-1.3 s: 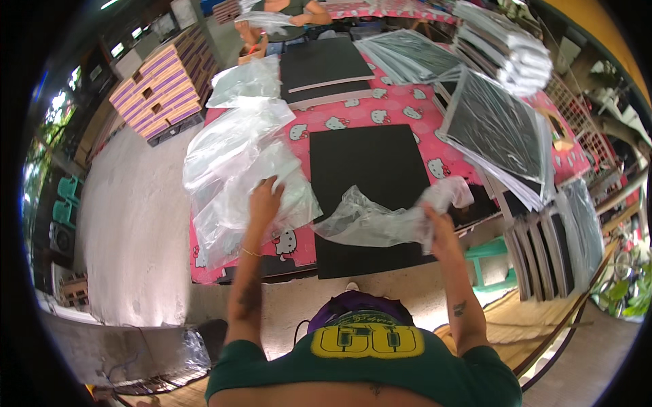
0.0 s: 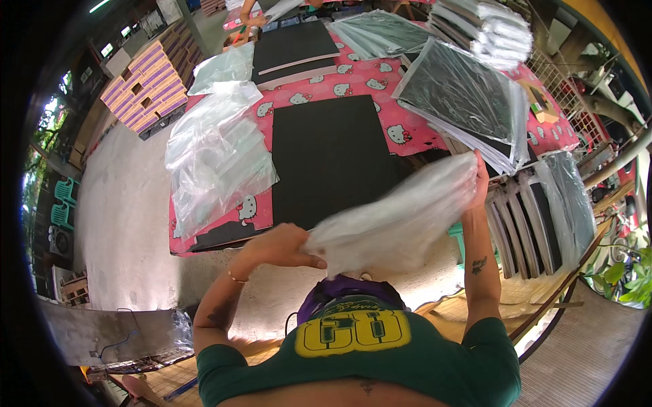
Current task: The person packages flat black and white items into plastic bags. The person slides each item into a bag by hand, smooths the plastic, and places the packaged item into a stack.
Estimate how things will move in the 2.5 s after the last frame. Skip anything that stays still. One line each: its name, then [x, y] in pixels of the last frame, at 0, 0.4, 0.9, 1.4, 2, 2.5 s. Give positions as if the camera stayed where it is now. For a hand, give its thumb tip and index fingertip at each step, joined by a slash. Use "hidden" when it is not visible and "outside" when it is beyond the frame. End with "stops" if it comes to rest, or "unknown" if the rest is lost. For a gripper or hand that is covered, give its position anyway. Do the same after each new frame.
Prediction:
clear plastic bag: [392, 222] [365, 225] [329, 236] [342, 241] [305, 125] [328, 60]
flat black and white board: [332, 163] [332, 163] [332, 163] [333, 161] [326, 149] [335, 81]
left hand: [314, 257]/[314, 246] [257, 237]/[274, 234] [241, 220]/[254, 213] [277, 248]/[271, 231] [177, 152]/[181, 132] [264, 142]/[268, 139]
right hand: [470, 156]/[456, 155] [436, 180]/[421, 186] [425, 253]/[408, 249] [403, 231]/[406, 214] [478, 98]/[462, 74] [400, 136]/[397, 136]

